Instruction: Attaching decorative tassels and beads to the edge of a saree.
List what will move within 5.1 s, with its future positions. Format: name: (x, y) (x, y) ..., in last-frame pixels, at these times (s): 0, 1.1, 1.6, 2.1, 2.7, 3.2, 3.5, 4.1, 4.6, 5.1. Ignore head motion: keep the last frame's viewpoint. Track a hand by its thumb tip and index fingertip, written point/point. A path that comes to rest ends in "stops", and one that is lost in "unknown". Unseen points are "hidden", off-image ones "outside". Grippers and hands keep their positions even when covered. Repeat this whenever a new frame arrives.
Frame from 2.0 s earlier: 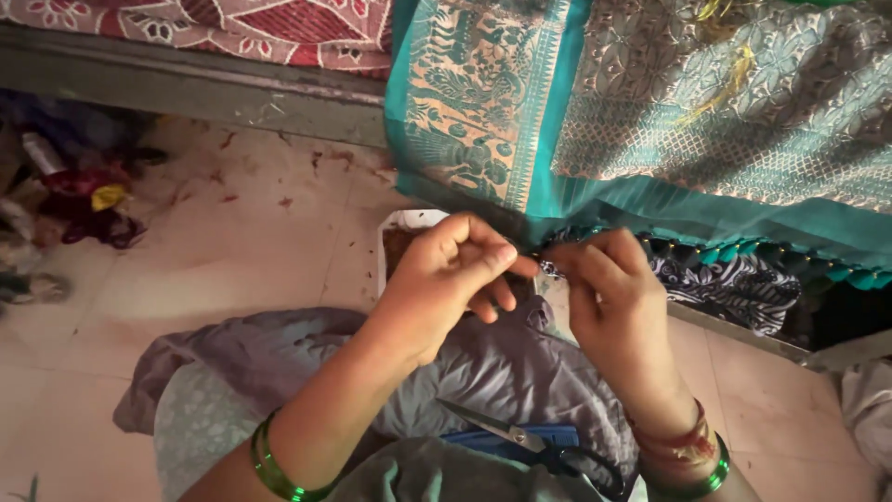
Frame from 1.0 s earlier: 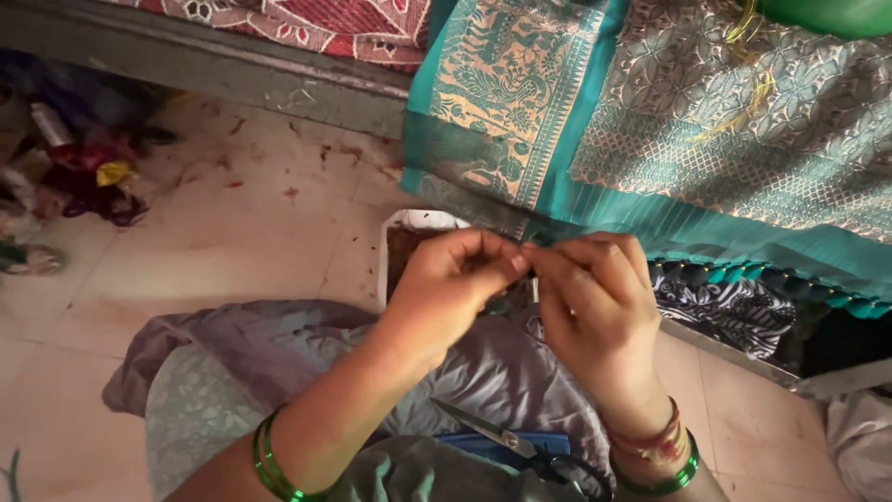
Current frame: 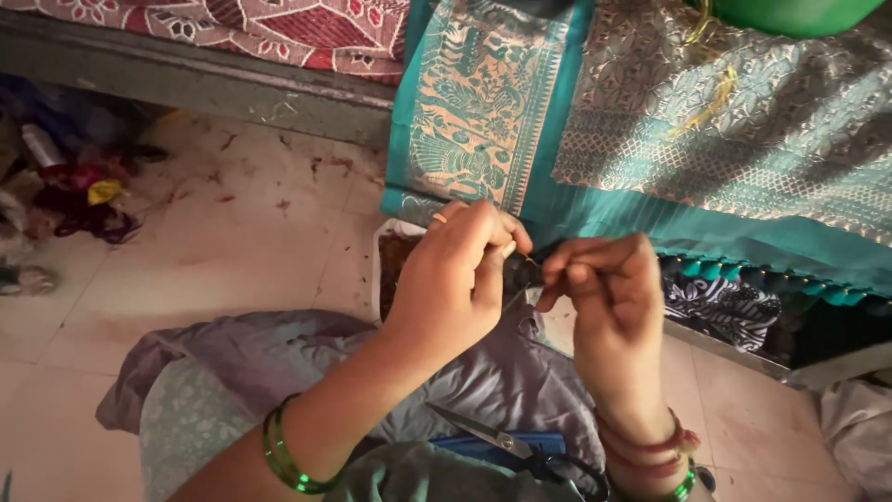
black-handled scissors: (516, 446) (516, 446) hidden hidden (619, 383) (659, 329) (670, 318) (658, 309) (629, 354) (545, 458)
sewing needle with thin thread: (513, 298) (510, 260) (508, 251) hidden hidden (501, 257) (504, 255) (510, 274) (482, 288) (487, 385)
teal and gold saree with tassels: (630, 139) (647, 151) (647, 151) (650, 140) (648, 140) (648, 156) stops
left hand: (501, 247)/(496, 249) (486, 264)/(485, 267) (500, 258)/(496, 263) (487, 231)/(481, 241) (479, 231)/(475, 241) (493, 278)/(501, 274) (492, 273)/(493, 274) (492, 290)/(493, 291) (461, 299)/(458, 298) (478, 388)/(477, 383)

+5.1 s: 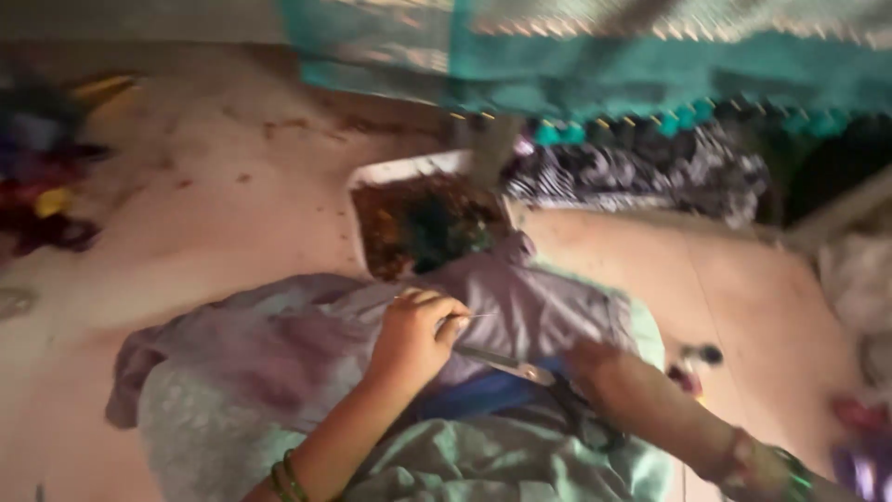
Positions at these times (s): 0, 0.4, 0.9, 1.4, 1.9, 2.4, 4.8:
black-handled scissors: (541, 375) (544, 397) stops
sewing needle with thin thread: (471, 317) (526, 359) hidden hidden hidden hidden hidden
teal and gold saree with tassels: (599, 53) (599, 53) (601, 65) (602, 76) (604, 87) (584, 71) (613, 61)
left hand: (463, 322)/(461, 317) (513, 360)/(510, 350) (526, 363)/(526, 355) (408, 208)/(411, 201) (477, 170)/(485, 181) (488, 184)/(499, 196) (482, 199)/(464, 164)
right hand: (578, 391)/(576, 378) (558, 371)/(547, 353) (590, 391)/(579, 371) (686, 454)/(688, 455) (680, 384)/(682, 379) unknown

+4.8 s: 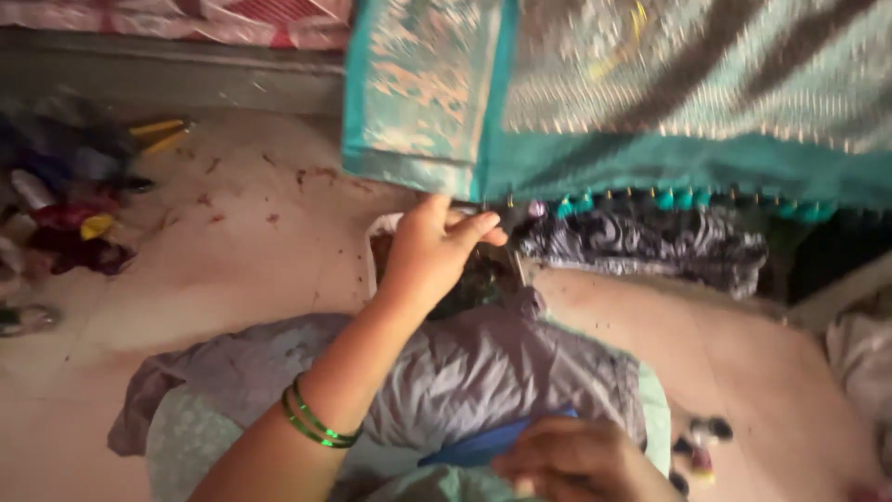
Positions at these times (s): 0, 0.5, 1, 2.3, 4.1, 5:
teal thread bundle with needle: outside outside outside outside (650, 405) (537, 305)
teal and gold saree with tassels: (613, 100) (578, 126) stops
left hand: (490, 221)/(475, 189) (472, 308)/(460, 269) (482, 331)/(471, 287) (479, 349)/(483, 338) (455, 416)/(456, 406) (584, 251)/(599, 231)

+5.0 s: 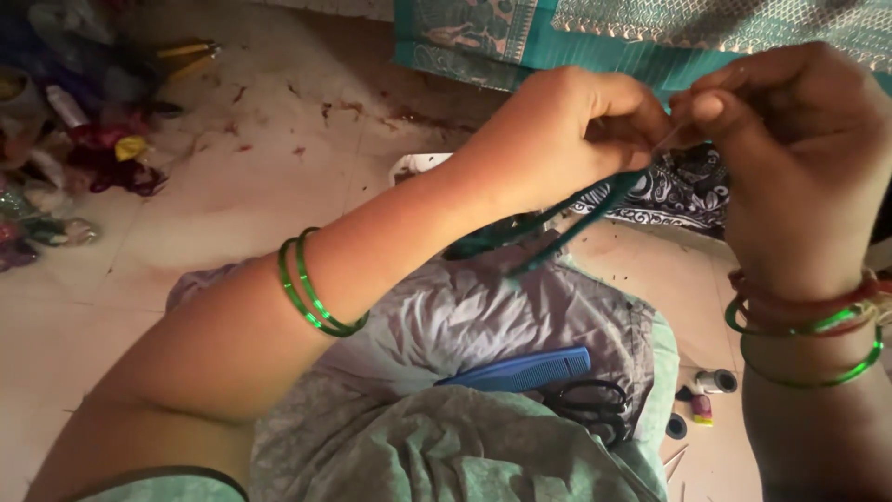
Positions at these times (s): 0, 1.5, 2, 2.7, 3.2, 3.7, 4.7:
blue plastic comb: (519, 372) (519, 372) (519, 372) (519, 372) (519, 372) (482, 374) (752, 348)
teal thread bundle with needle: (592, 206) (651, 236) (592, 202) (614, 209) (598, 216) (674, 218) (626, 315)
left hand: (643, 157)/(661, 137) (511, 293)/(506, 280) (660, 148)/(659, 136) (669, 135)/(678, 125) (652, 156)/(651, 137) (709, 193)/(694, 187) (534, 293)/(531, 300)

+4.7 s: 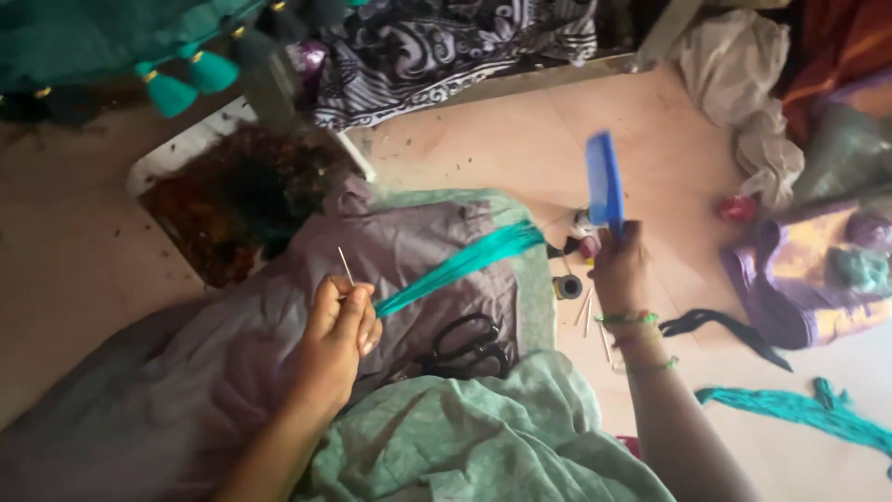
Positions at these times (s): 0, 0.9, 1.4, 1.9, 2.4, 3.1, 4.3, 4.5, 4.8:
blue plastic comb: (606, 192) (548, 184) (431, 258) (543, 195) (544, 179) (385, 313) stops
teal thread bundle with needle: (453, 268) (435, 275) (410, 280) (416, 281) (357, 302) (205, 315) (280, 191) (266, 192) (250, 207)
teal and gold saree with tassels: (118, 39) (118, 39) (118, 39) (118, 39) (118, 39) (118, 39) outside outside outside
left hand: (362, 286)/(364, 294) (341, 301)/(347, 306) (322, 311)/(329, 314) (316, 323)/(323, 326) (215, 332)/(228, 334) (234, 318)/(193, 280) (232, 170)/(239, 153) (219, 162)/(239, 152) (222, 150)/(247, 161)
right hand: (589, 242)/(593, 237) (559, 233)/(564, 222) (528, 276)/(519, 263) (559, 238)/(560, 224) (562, 227)/(564, 218) (258, 278)/(237, 268) (329, 157)/(320, 161) (290, 151)/(297, 131) (307, 156)/(301, 141)

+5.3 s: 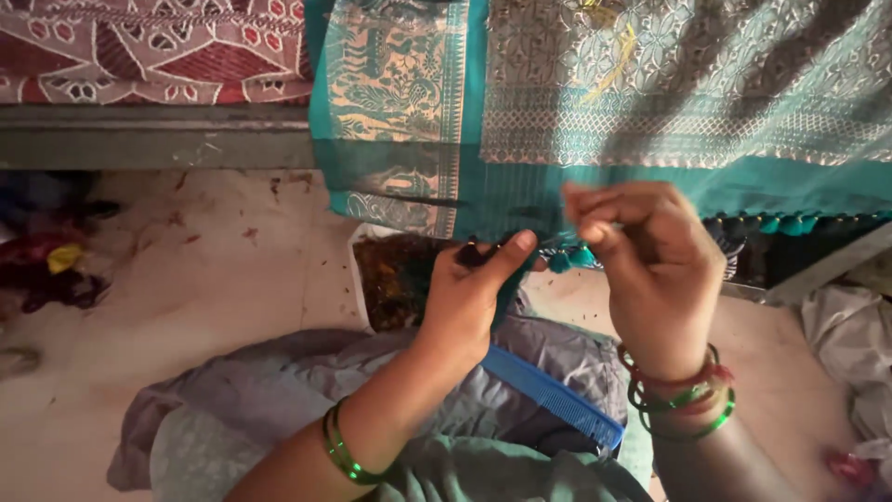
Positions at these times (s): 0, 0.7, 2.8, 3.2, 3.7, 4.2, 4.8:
blue plastic comb: (552, 396) (552, 396) (552, 396) (552, 396) (552, 396) (516, 370) (649, 340)
teal thread bundle with needle: (513, 290) (528, 276) (536, 320) (522, 281) (513, 293) (513, 289) (524, 287)
teal and gold saree with tassels: (592, 123) (594, 117) (572, 132) (570, 139) (585, 138) (580, 180) (588, 139)
left hand: (527, 243)/(532, 245) (526, 244)/(536, 240) (522, 264)/(525, 265) (519, 264)/(537, 272) (516, 245)/(519, 241) (548, 240)/(548, 228) (540, 246)/(543, 258)
right hand: (583, 224)/(593, 216) (582, 230)/(589, 232) (557, 429)/(535, 437) (566, 267)/(536, 273) (539, 269)/(521, 276) (541, 394)/(539, 367) (629, 338)/(596, 318)

